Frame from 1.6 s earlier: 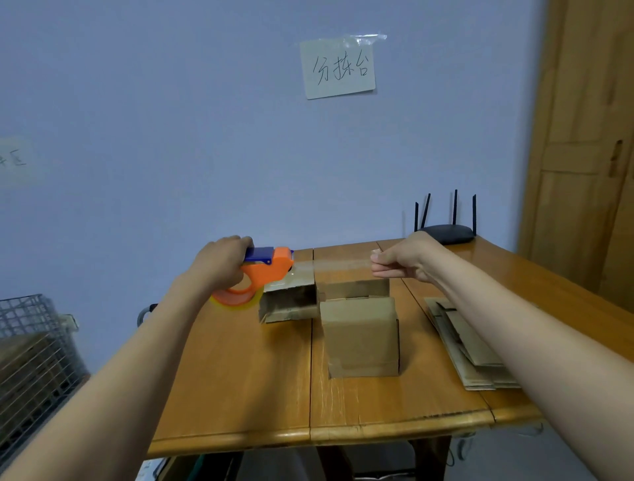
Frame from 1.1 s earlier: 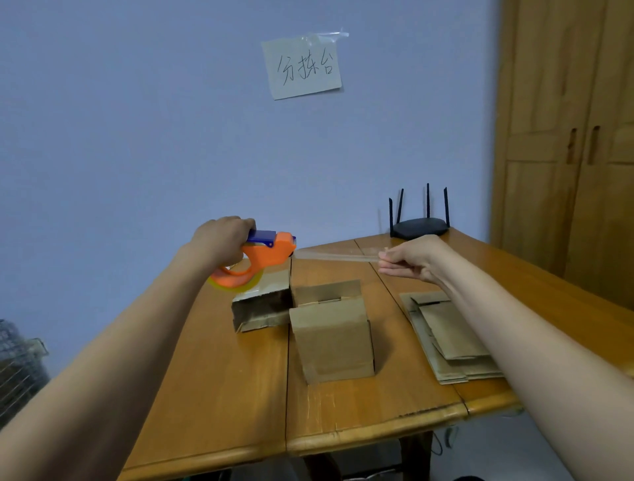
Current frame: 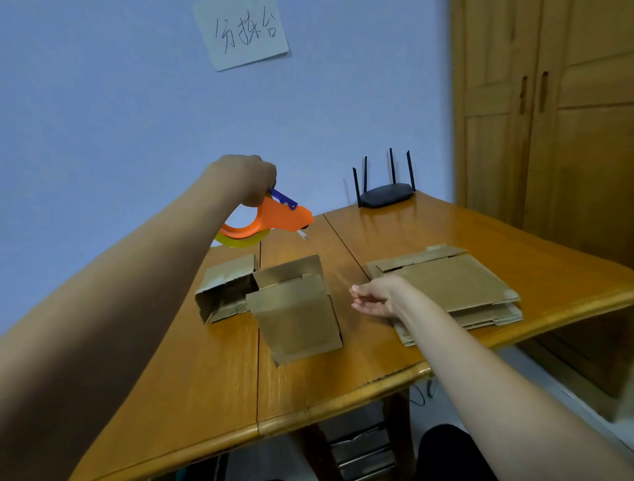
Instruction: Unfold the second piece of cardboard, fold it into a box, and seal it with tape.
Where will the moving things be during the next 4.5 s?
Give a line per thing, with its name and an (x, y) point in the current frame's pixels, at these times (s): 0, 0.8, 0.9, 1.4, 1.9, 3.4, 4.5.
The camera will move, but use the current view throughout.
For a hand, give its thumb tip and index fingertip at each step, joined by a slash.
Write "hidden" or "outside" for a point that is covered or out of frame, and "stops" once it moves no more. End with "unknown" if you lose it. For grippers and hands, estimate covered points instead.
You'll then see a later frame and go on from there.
orange tape dispenser: (263, 217) (270, 225) (271, 226) (276, 228) (280, 224) (284, 224) (274, 227)
left hand: (255, 190)/(267, 186) (262, 200)/(271, 194) (263, 201)/(272, 194) (266, 202)/(275, 197) (271, 197)/(279, 194) (271, 201)/(277, 190) (259, 203)/(264, 197)
right hand: (353, 294)/(353, 294) (336, 309)/(341, 311) (334, 310)/(340, 311) (347, 303)/(350, 295) (288, 310)/(330, 278) (283, 306)/(282, 280) (268, 289)/(277, 279)

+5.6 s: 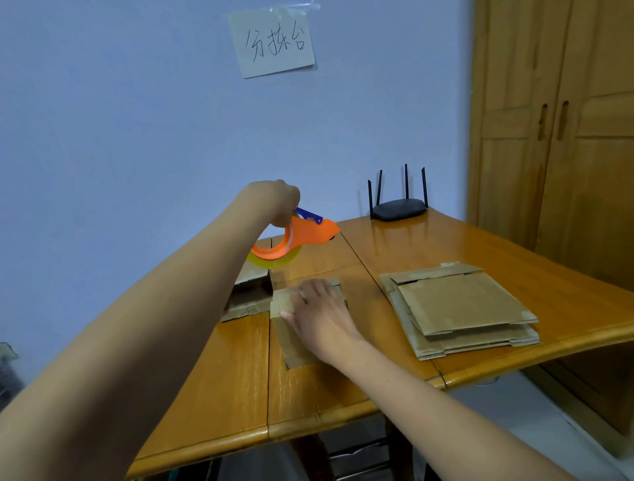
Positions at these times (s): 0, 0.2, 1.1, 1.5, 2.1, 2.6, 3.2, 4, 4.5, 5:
orange tape dispenser: (292, 235) (283, 240) (257, 278) (254, 288) (251, 299) (251, 302) (253, 304) (251, 305) (247, 305) (244, 304)
left hand: (279, 212)/(282, 206) (271, 217)/(274, 212) (242, 255)/(254, 249) (239, 271)/(252, 260) (240, 286)/(251, 272) (240, 289)/(250, 275) (240, 294)/(249, 280) (240, 296)/(250, 281) (238, 302)/(249, 282) (236, 301)/(247, 279)
right hand: (287, 311)/(303, 306) (287, 310)/(305, 301) (282, 312)/(296, 299) (281, 315)/(297, 302) (283, 314)/(294, 297) (289, 312)/(307, 279) (282, 315)/(304, 284) (285, 324)/(303, 282) stops

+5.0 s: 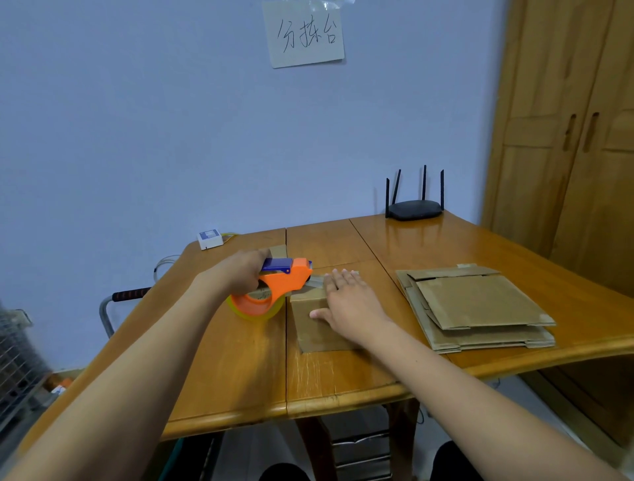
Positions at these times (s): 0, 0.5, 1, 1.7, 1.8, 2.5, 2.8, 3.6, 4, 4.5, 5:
orange tape dispenser: (268, 286) (236, 284) (241, 301) (245, 308) (245, 308) (248, 309) (249, 303) (249, 304) (248, 324) (252, 330) (254, 337)
small brown cardboard box: (326, 314) (327, 313) (327, 312) (329, 312) (328, 312) (328, 310) (330, 304) (327, 312) (331, 285) (338, 299) (335, 302)
left hand: (261, 283)/(273, 262) (219, 274)/(236, 265) (225, 292)/(240, 280) (232, 300)/(247, 286) (231, 302)/(246, 287) (236, 305)/(250, 286) (237, 298)/(251, 278) (257, 284)/(269, 271) (241, 298)/(252, 296) (242, 329)/(236, 320) (245, 338)/(237, 325)
right hand: (310, 307)/(327, 269) (311, 306)/(328, 268) (310, 308)/(308, 271) (290, 312)/(299, 268) (290, 312)/(298, 268) (294, 314)/(293, 267) (299, 303)/(297, 258) (292, 320)/(288, 273) (297, 297)/(292, 251) (304, 301)/(302, 256) (302, 303)/(297, 260)

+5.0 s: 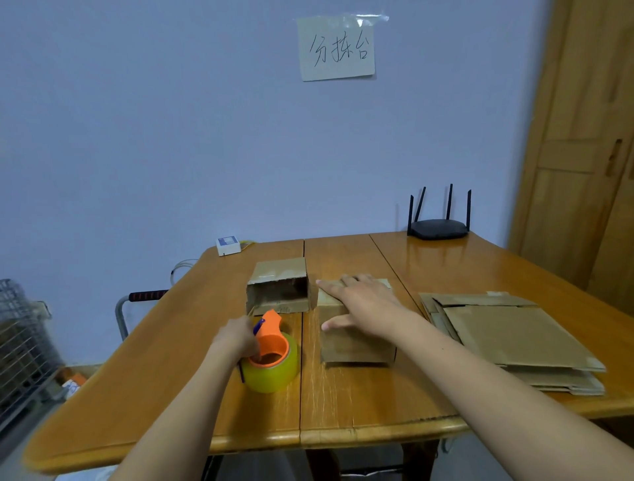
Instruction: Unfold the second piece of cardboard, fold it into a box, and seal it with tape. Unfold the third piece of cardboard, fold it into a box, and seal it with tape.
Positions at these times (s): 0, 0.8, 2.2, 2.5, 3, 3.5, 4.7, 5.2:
small brown cardboard box: (357, 324) (360, 335) (359, 282) (327, 242) (281, 252) (279, 255) stops
larger brown cardboard box: (518, 336) (518, 336) (518, 336) (518, 336) (518, 336) (518, 336) (486, 334) (486, 315)
left hand: (259, 354)/(251, 339) (330, 296)/(324, 291) (336, 269)/(322, 265) (291, 228)/(293, 238) (258, 235)/(261, 247) (253, 242)/(248, 242) (466, 315)/(445, 309) (470, 303)/(454, 304)
right hand: (322, 323)/(319, 276) (362, 281)/(375, 269) (374, 267)/(389, 271) (343, 225)/(350, 240) (296, 233)/(310, 240) (295, 233)/(312, 239) (532, 321)/(542, 327) (538, 280)/(547, 288)

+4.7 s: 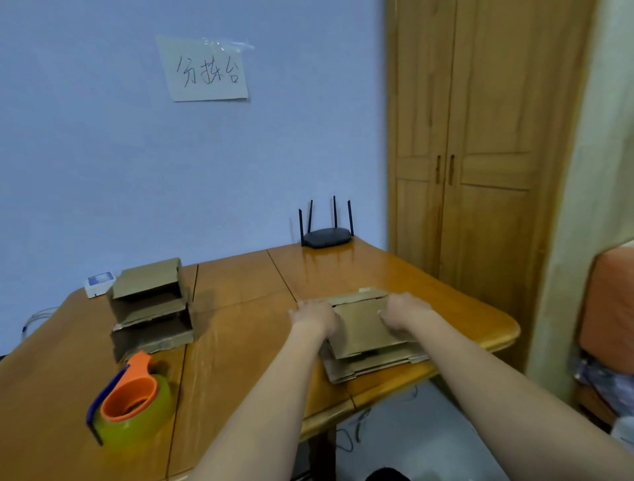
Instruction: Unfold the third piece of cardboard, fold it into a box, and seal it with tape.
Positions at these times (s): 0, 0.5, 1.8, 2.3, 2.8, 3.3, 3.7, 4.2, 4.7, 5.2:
larger brown cardboard box: (367, 325) (364, 309) (264, 330) (262, 330) (262, 329) (256, 326) (261, 307) (268, 308) (253, 330) (249, 339)
left hand: (333, 315)/(319, 313) (334, 303)/(324, 307) (220, 314)/(214, 300) (194, 292)/(213, 296) (183, 288)/(195, 284) (223, 314)/(194, 284) (197, 308)/(185, 282) (218, 350)/(217, 287) (220, 330)/(195, 291) (166, 302)/(197, 297)
right hand: (381, 309)/(391, 312) (381, 275)/(388, 279) (261, 279)/(257, 291) (269, 276)/(251, 288) (270, 273)/(260, 281) (255, 329)/(269, 285) (255, 284)/(259, 302) (278, 258)/(270, 289) (242, 329)/(258, 285) (233, 327)/(261, 287)

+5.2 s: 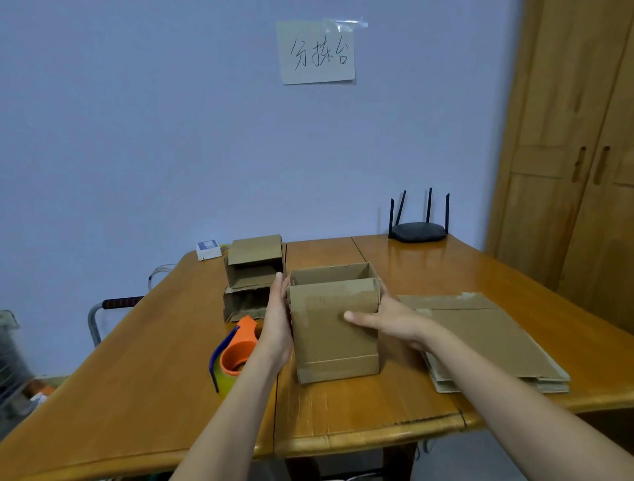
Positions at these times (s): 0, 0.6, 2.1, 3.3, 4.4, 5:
left hand: (282, 276)/(307, 276) (293, 275)/(307, 280) (318, 282)/(316, 283) (344, 284)/(347, 277) (287, 253)/(301, 262) (317, 293)/(298, 282)
right hand: (341, 312)/(363, 275) (366, 269)/(353, 276) (361, 272)/(356, 287) (373, 290)/(362, 292) (345, 293)/(355, 278) (369, 252)/(348, 269)

